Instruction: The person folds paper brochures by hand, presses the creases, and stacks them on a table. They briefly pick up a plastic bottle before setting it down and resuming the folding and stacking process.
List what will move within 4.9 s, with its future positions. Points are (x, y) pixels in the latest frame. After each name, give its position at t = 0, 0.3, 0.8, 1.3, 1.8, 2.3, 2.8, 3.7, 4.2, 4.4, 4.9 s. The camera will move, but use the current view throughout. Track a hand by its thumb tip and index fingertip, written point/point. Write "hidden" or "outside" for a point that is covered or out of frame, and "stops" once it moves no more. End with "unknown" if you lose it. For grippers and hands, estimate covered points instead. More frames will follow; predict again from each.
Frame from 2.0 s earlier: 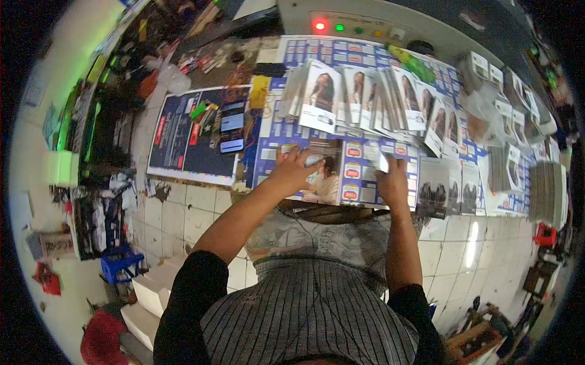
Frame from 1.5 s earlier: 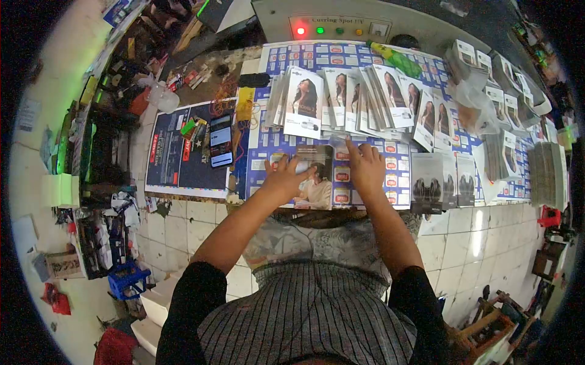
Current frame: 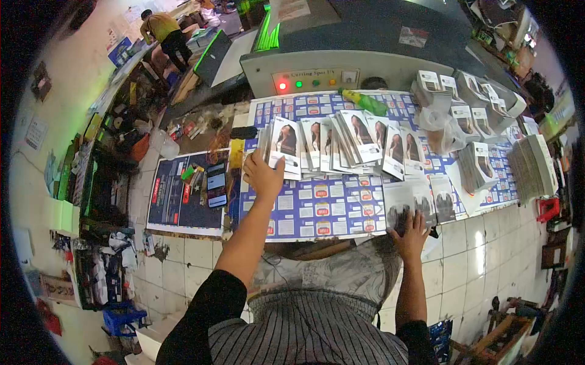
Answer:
folded brochure with woman's portrait: (400, 206) (400, 209) (322, 211) (296, 222) (315, 220) (312, 231) (306, 219) (317, 213) (305, 213) (297, 216) (296, 214)
left hand: (280, 158)/(259, 151) (299, 172)/(292, 152) (324, 214)/(327, 207) (278, 219)/(295, 208) (294, 219)/(285, 206) (281, 212)/(302, 209) (279, 210)/(297, 210) (319, 220)/(316, 200) (286, 211)/(282, 194) (283, 214)/(282, 198) (287, 225)/(285, 201)
right hand: (398, 227)/(413, 209) (408, 224)/(418, 212) (344, 222)/(348, 205) (306, 235)/(303, 221) (326, 224)/(326, 211) (318, 238)/(311, 216) (324, 221)/(322, 210) (338, 211)/(332, 208) (309, 215)/(314, 194) (298, 217)/(302, 195) (295, 215)/(301, 194)

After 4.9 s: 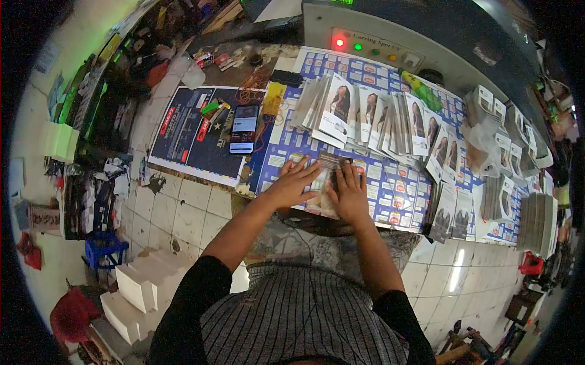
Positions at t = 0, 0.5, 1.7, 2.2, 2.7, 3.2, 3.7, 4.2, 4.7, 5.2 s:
folded brochure with woman's portrait: (327, 184) (329, 184) (328, 183) (328, 184) (328, 185) (329, 184) (332, 188) (331, 105) (344, 117) (344, 117)
folded brochure with woman's portrait: (443, 212) (443, 212) (443, 212) (443, 212) (443, 212) (443, 212) (443, 212) (443, 212) (442, 210) (404, 192)
clear plastic creasing tool: hidden (396, 200) (396, 200) (393, 182) (367, 155) (358, 201) (407, 188) (416, 216) hidden hidden
left hand: (314, 193)/(319, 167) (314, 196)/(318, 167) (313, 202)/(317, 167) (316, 203)/(328, 171) (312, 204)/(330, 173) (313, 204)/(331, 172) (332, 220)/(347, 204) (325, 120)/(309, 106) (350, 157)/(341, 127) (369, 220)/(370, 207)
right hand: (327, 186)/(339, 165) (330, 184)/(340, 165) (331, 183)/(342, 164) (386, 187)/(399, 171) (370, 176)/(369, 156) (361, 208)/(352, 196) (392, 192)/(402, 177) (407, 220)/(414, 211) (426, 227)/(438, 220) (403, 230)/(409, 217)

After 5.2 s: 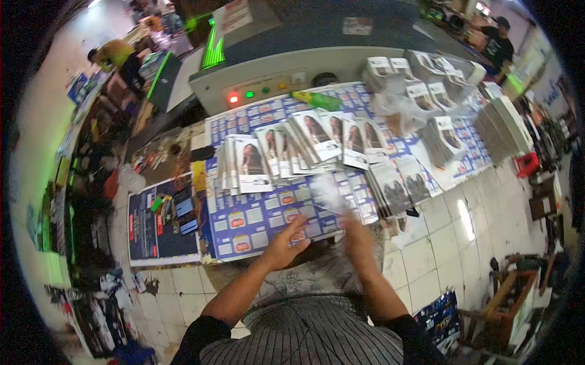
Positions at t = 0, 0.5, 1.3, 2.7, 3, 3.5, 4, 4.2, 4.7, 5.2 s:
folded brochure with woman's portrait: (331, 196) (278, 220) (263, 227) (275, 227) (262, 230) (262, 229) (262, 229) (266, 228) stops
clear plastic creasing tool: hidden hidden hidden hidden hidden hidden hidden (317, 205) (288, 218) (279, 191)
left hand: (306, 236)/(305, 225) (271, 227)/(281, 222) (254, 237)/(264, 227) (272, 235)/(268, 218) (254, 233)/(250, 218) (259, 241)/(252, 220) (259, 241)/(253, 221) (258, 241)/(254, 220) (260, 241)/(265, 220) (261, 242)/(265, 221)
right hand: (347, 228)/(345, 215) (290, 231)/(300, 204) (279, 235)/(280, 228) (279, 230)/(279, 211) (265, 236)/(264, 214) (268, 232)/(266, 214) (269, 230)/(267, 211) (319, 206)/(325, 188) (301, 226)/(292, 214) (296, 195)/(289, 183)

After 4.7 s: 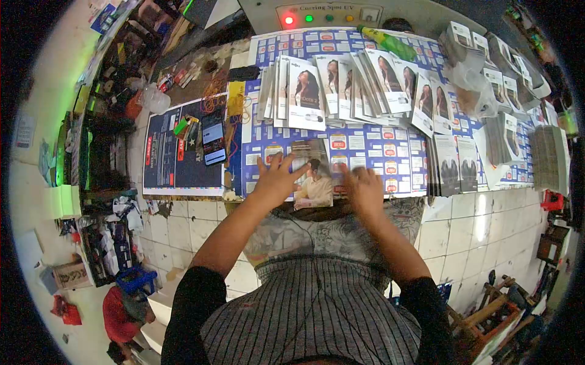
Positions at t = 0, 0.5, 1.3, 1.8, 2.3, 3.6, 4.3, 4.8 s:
folded brochure with woman's portrait: (312, 173) (312, 172) (307, 163) (315, 177) (298, 87) (305, 92) stops
folded brochure with woman's portrait: (447, 165) (447, 165) (447, 165) (447, 165) (447, 165) (311, 167) (312, 179) (325, 165)
clear plastic creasing tool: (338, 169) (335, 133) (339, 185) (374, 166) (394, 185) hidden hidden hidden
left hand: (297, 186)/(308, 163) (298, 187)/(307, 164) (295, 177)/(301, 152) (320, 212)/(324, 195) (291, 110)/(288, 113) (305, 180)/(315, 174) (268, 189)/(303, 171) (307, 177)/(305, 152)
right hand: (349, 180)/(342, 164) (352, 143)/(347, 127) (354, 187)/(343, 178) (374, 174)/(380, 158) (391, 192)/(395, 182) (325, 192)/(336, 166) (321, 191)/(320, 182) (350, 175)/(356, 159)

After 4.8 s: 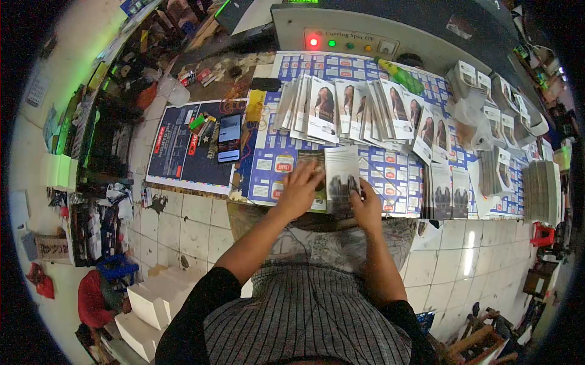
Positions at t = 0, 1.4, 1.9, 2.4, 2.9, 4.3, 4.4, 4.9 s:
folded brochure with woman's portrait: (329, 181) (314, 181) (315, 181) (311, 182) (312, 181) (313, 183) (313, 182) (313, 177)
clear plastic creasing tool: hidden hidden (389, 191) (389, 191) (389, 191) (345, 180) (337, 189) (373, 181)
left hand: (312, 188)/(315, 165) (297, 190)/(300, 168) (297, 197)/(299, 168) (297, 199)/(299, 168) (298, 199)/(300, 169) (298, 201)/(308, 172) (299, 202)/(309, 172) (310, 201)/(314, 167)
right hand: (354, 190)/(360, 176) (309, 188)/(314, 166) (310, 192)/(316, 167) unknown

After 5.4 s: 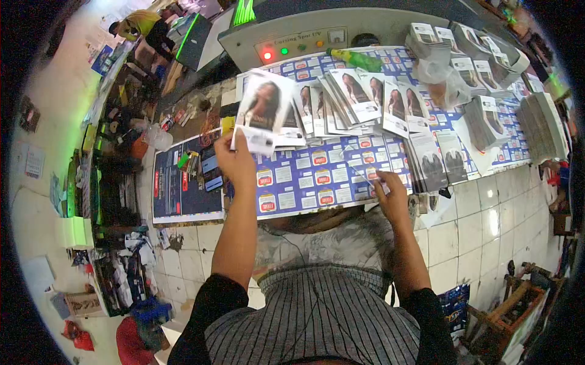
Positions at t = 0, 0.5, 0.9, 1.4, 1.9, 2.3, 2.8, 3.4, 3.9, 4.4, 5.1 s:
folded brochure with woman's portrait: (261, 111) (284, 119) (286, 118) (286, 118) (286, 118) (286, 118) (286, 118) (286, 118) hidden hidden hidden
folded brochure with woman's portrait: (429, 162) (427, 157) (347, 171) (296, 191) (291, 198) (292, 203) (293, 202) (304, 190) hidden hidden hidden
clear plastic creasing tool: (375, 178) hidden hidden hidden (342, 161) hidden hidden hidden hidden hidden hidden
clear plastic bottle: (157, 138) (157, 138) (157, 138) (157, 138) (157, 138) (156, 138) (139, 168) (102, 234) (79, 285) hidden hidden
left hand: (241, 128)/(238, 132) (279, 130)/(256, 121) (337, 201)/(339, 182) (284, 197)/(285, 186) (156, 152)/(144, 159) (160, 132)/(140, 141) (151, 160)/(128, 170) (138, 218)/(75, 258) unknown
right hand: (376, 181)/(378, 169) (416, 169)/(430, 158) (354, 197)/(353, 176) (306, 197)/(308, 182) (295, 196)/(293, 179) (294, 198)/(292, 181) (291, 200)/(292, 184) (308, 190)/(306, 173) (331, 184)/(332, 167) (328, 189)/(334, 172) unknown

